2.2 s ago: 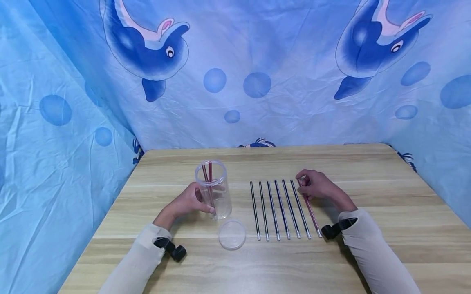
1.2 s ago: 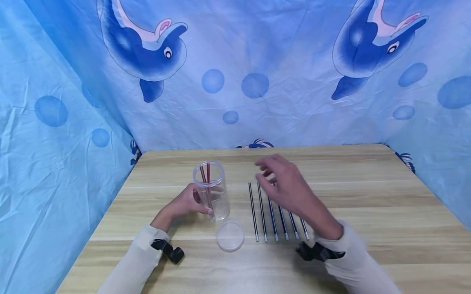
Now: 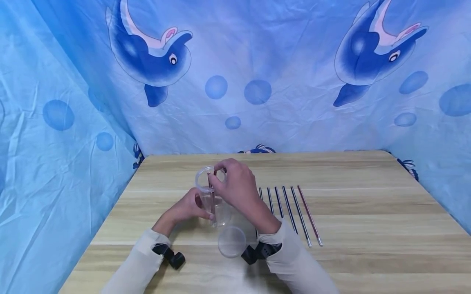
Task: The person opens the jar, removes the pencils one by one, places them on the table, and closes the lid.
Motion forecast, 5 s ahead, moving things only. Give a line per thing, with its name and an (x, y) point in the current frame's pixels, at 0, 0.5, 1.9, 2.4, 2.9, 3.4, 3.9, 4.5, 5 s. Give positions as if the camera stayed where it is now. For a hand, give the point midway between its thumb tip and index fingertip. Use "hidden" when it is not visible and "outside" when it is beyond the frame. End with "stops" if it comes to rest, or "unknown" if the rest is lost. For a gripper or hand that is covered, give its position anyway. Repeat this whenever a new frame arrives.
red pencil: (212, 197) (212, 197) (211, 196) (216, 182) (226, 169) (225, 165) (235, 156) (254, 153) (289, 200)
right hand: (207, 174) (204, 180) (204, 182) (213, 156) (227, 140) (224, 143) (245, 131) (268, 125) (278, 164)

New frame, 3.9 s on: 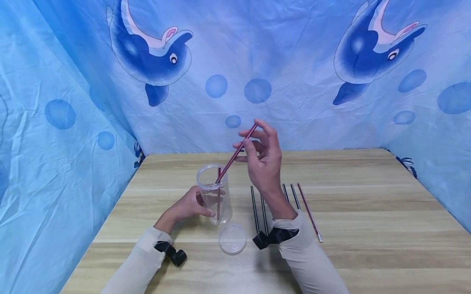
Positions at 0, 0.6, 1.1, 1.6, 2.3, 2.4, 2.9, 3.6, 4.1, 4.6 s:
red pencil: (235, 154) (250, 153) (286, 197) (324, 196) (322, 210) (321, 210) (318, 210) stops
right hand: (246, 130) (269, 124) (279, 162) (313, 165) (312, 183) (311, 184) (307, 186) (303, 188) stops

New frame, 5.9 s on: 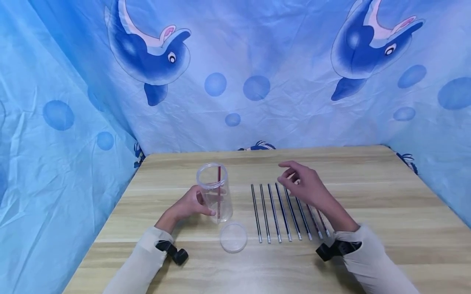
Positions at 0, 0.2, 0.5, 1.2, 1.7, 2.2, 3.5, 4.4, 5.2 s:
red pencil: (219, 193) (219, 193) (219, 193) (218, 189) (218, 191) (219, 192) (219, 193) (220, 193) (225, 172)
right hand: (274, 173) (257, 178) (227, 171) (212, 172) (210, 171) (210, 178) (214, 171) (214, 173) (233, 155)

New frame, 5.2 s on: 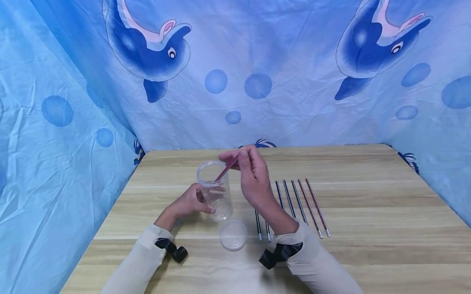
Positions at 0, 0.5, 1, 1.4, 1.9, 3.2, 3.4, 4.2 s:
red pencil: (224, 171) (228, 169) (238, 161) (269, 145) (310, 139) (334, 203) (331, 205) (326, 207)
right hand: (233, 155) (245, 148) (263, 137) (297, 125) (342, 117) (322, 177) (319, 179) (313, 182)

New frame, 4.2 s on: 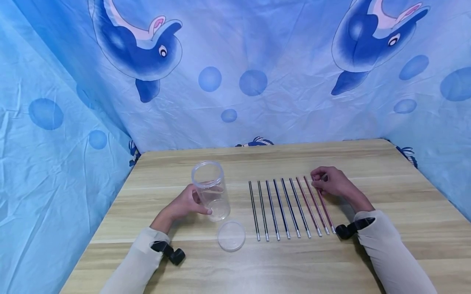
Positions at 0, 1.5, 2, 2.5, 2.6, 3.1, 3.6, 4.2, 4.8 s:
round clear plastic jar lid: (231, 236) (231, 236) (231, 236) (231, 236) (231, 236) (230, 239) (231, 239) (229, 243) (221, 201)
right hand: (310, 180) (311, 180) (295, 173) (249, 210) (242, 219) (225, 252) (226, 248) (221, 248) (221, 197)

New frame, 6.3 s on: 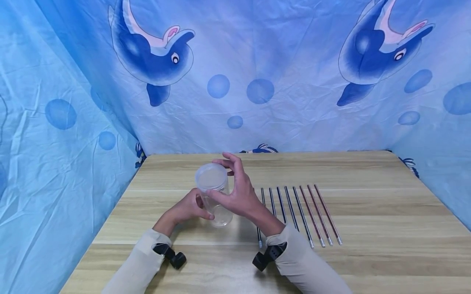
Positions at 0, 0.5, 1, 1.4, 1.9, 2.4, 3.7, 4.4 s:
right hand: (210, 173) (208, 175) (222, 163) (217, 165) (211, 173) (220, 163) (210, 174) (209, 174)

